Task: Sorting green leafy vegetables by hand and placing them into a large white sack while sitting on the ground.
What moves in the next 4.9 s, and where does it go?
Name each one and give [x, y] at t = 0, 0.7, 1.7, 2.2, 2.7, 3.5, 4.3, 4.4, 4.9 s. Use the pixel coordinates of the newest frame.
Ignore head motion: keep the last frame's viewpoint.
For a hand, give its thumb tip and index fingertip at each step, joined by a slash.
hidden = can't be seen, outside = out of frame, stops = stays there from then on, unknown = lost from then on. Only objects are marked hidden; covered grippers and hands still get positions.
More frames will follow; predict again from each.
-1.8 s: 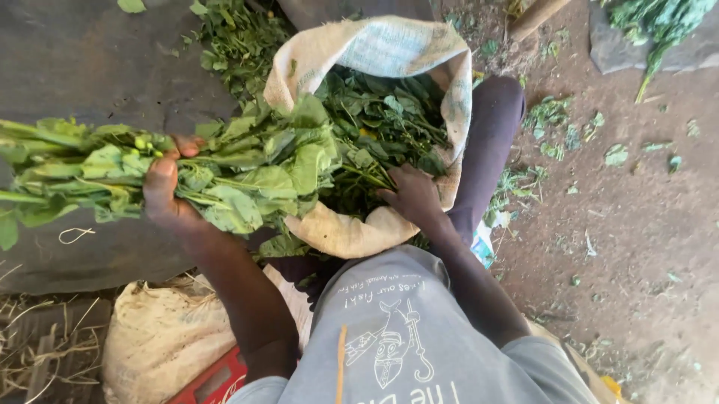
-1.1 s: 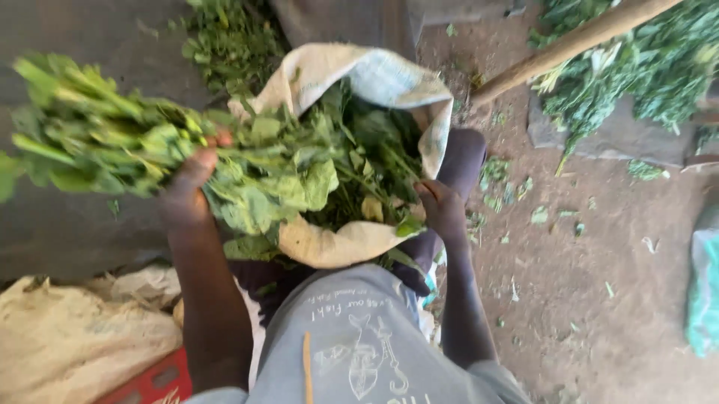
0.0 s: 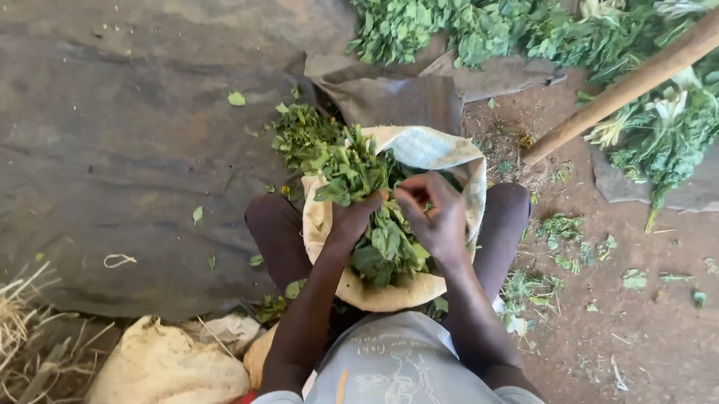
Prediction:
large bunch of leafy greens: [366, 208] [322, 215] [298, 215] [309, 206] [307, 211] [318, 216] [370, 212] [367, 211] [363, 208]
long leafy green stem: hidden hidden [440, 188] [471, 189] [457, 214] [528, 201] hidden hidden hidden
left hand: [388, 197]/[363, 172] [304, 206]/[308, 183] [284, 206]/[288, 187] [302, 208]/[296, 182] [307, 214]/[301, 186] [329, 228]/[331, 201] [364, 228]/[370, 223] [351, 222]/[370, 217] [377, 225]/[376, 182]
right hand: [392, 190]/[402, 180] [525, 182]/[536, 168] [467, 217]/[466, 202] [513, 219]/[512, 213] [510, 243]/[510, 236] [591, 208]/[581, 207] [432, 154]/[428, 138] [409, 183]/[411, 148] [369, 248]/[382, 199]

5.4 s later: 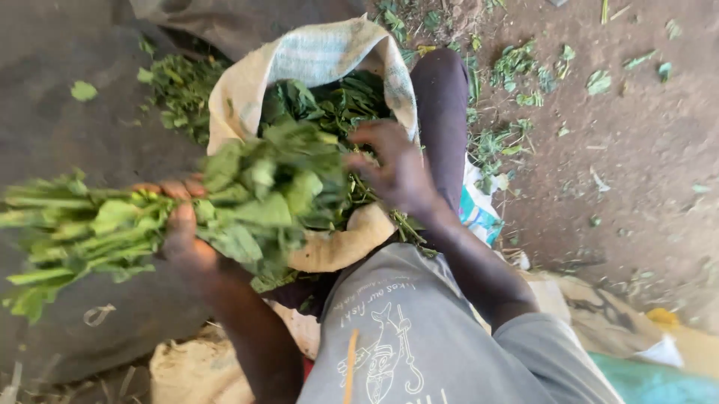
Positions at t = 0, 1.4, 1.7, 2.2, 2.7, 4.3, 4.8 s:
large bunch of leafy greens: [185, 213] [273, 183] [258, 176] [253, 191] [274, 187] [256, 172] [259, 177]
left hand: [194, 214]/[155, 185] [280, 183]/[276, 155] [281, 178]/[270, 148] [297, 204]/[274, 160] [294, 189]/[262, 153] [223, 169]/[227, 140] unknown
right hand: [343, 175]/[348, 140] [263, 156]/[254, 134] [292, 170]/[275, 135] [296, 171]/[269, 131] [280, 169]/[277, 165] [487, 147]/[484, 148] [463, 115]/[465, 114]

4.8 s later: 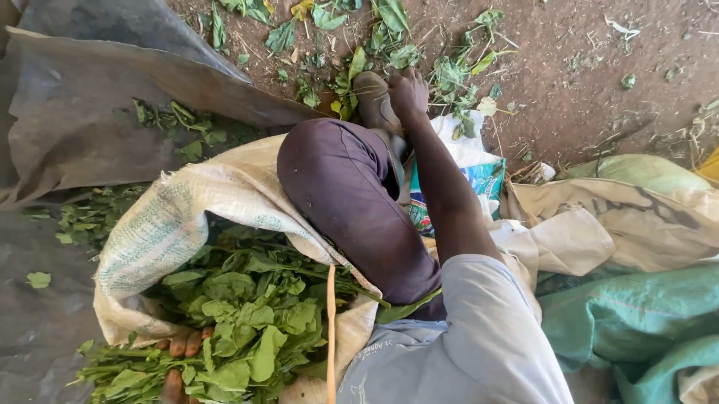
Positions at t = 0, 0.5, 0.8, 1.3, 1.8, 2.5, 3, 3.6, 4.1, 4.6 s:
large bunch of leafy greens: [201, 370] [203, 384] [205, 392] [235, 353] [220, 362] [252, 266] [254, 260] [265, 309] [266, 320] [268, 320]
thin fibre tying strip: [411, 76] [434, 76] [463, 118] [228, 345] hidden hidden [302, 280] [243, 299] [248, 312] [241, 306]
right hand: [388, 89]/[390, 86] [438, 95]/[435, 95] [488, 99]/[464, 109] [231, 348]/[215, 331] [239, 347]/[226, 338] [248, 246]/[258, 241] [296, 324]/[298, 321] [218, 298]/[234, 301] [245, 297]/[228, 288] [252, 301]/[252, 296]

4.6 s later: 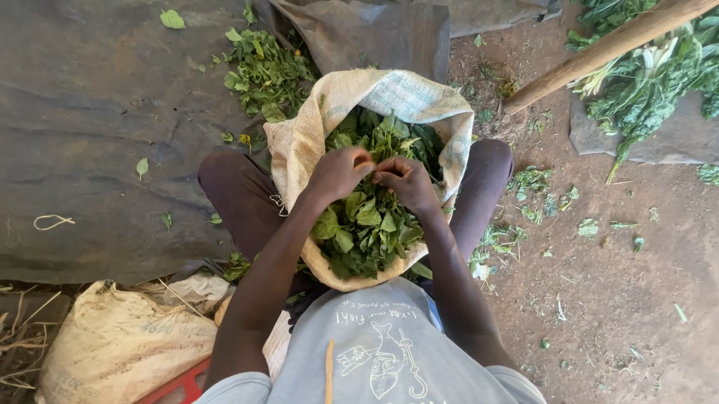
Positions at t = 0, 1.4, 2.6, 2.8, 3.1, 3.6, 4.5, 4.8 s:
left hand: [371, 164]/[368, 161] [354, 167]/[351, 158] [367, 165]/[362, 172] [367, 165]/[363, 171] [353, 167]/[350, 170] [347, 171]/[342, 172] [370, 160]/[360, 162] [375, 158]/[369, 155]
right hand: [375, 175]/[375, 173] [381, 168]/[387, 167] [387, 158]/[393, 158] [388, 160]/[394, 159] [392, 165]/[397, 164] [384, 180]/[382, 171] [367, 171]/[363, 160] [367, 168]/[360, 153]

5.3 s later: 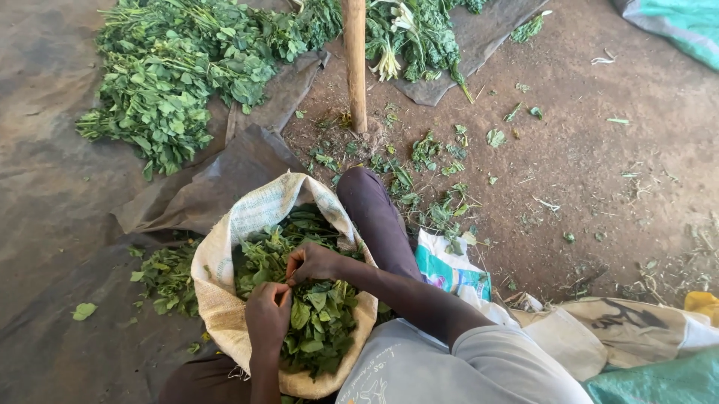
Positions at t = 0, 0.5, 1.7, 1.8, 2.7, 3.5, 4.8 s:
large bunch of leafy greens: [298, 297] [301, 290] [299, 278] [302, 282] hidden hidden hidden
small bunch of leafy greens: hidden hidden hidden hidden hidden [295, 211] [275, 282]
thin fibre tying strip: [289, 284] [294, 274] [293, 267] [297, 272] hidden hidden hidden
left hand: [290, 293]/[285, 291] [292, 280]/[289, 275] [285, 270]/[281, 273] [286, 271]/[282, 273] [243, 285]/[247, 288] [308, 256]/[318, 248] [302, 310]/[288, 310]
right hand: [293, 282]/[289, 279] [295, 274]/[294, 271] [299, 269]/[294, 266] [301, 269]/[296, 265] [287, 125]/[279, 123] [319, 243]/[318, 236] [320, 213]/[318, 210]

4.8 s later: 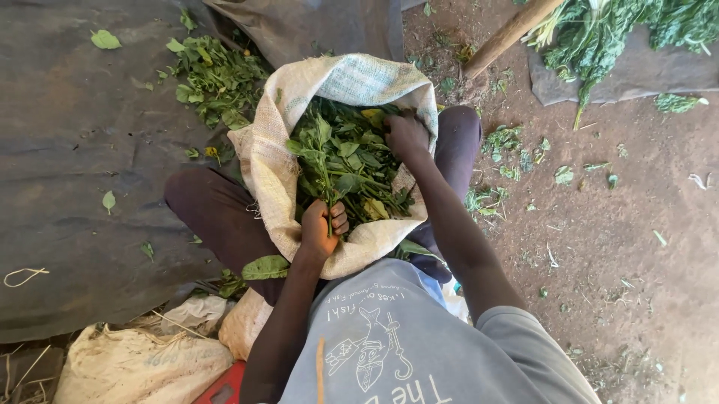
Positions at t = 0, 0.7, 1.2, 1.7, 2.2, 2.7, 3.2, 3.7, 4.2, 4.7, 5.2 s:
small bunch of leafy greens: [322, 171] [315, 174] [296, 170] [290, 173] [335, 171] [319, 186] [300, 190] [306, 184] [304, 191] [316, 180] [307, 180]
yellow-green leaf: [373, 116] [372, 114] [484, 51] hidden hidden hidden hidden hidden hidden hidden hidden
wilted yellow leaf: [375, 209] [375, 209] [375, 209] [375, 209] [370, 204] [366, 200] [362, 196] [458, 151] [553, 55] hidden hidden
broad-leaved green sprig: hidden hidden hidden [350, 152] [368, 168] hidden hidden hidden hidden hidden hidden
slender leafy green stalk: hidden hidden hidden hidden hidden hidden [382, 134] [382, 134] [388, 136] [346, 181] hidden
left hand: [332, 212]/[318, 203] [318, 210]/[317, 213] [312, 206]/[320, 195] [316, 200]/[314, 197] [359, 200]/[359, 195] [343, 213]/[350, 225] [321, 217]/[325, 223] [324, 221]/[321, 226] [313, 214]/[323, 215] [340, 207]/[332, 211] [327, 218]/[330, 216]
right hand: [388, 133]/[388, 129] [388, 124]/[386, 124] [449, 78]/[450, 83] [386, 166]/[391, 161] [395, 173]/[388, 186] [383, 206]/[385, 200] [362, 206]/[367, 191] [462, 151]/[471, 152] [434, 133]/[434, 126] [355, 223]/[356, 216] [374, 197]/[376, 189]

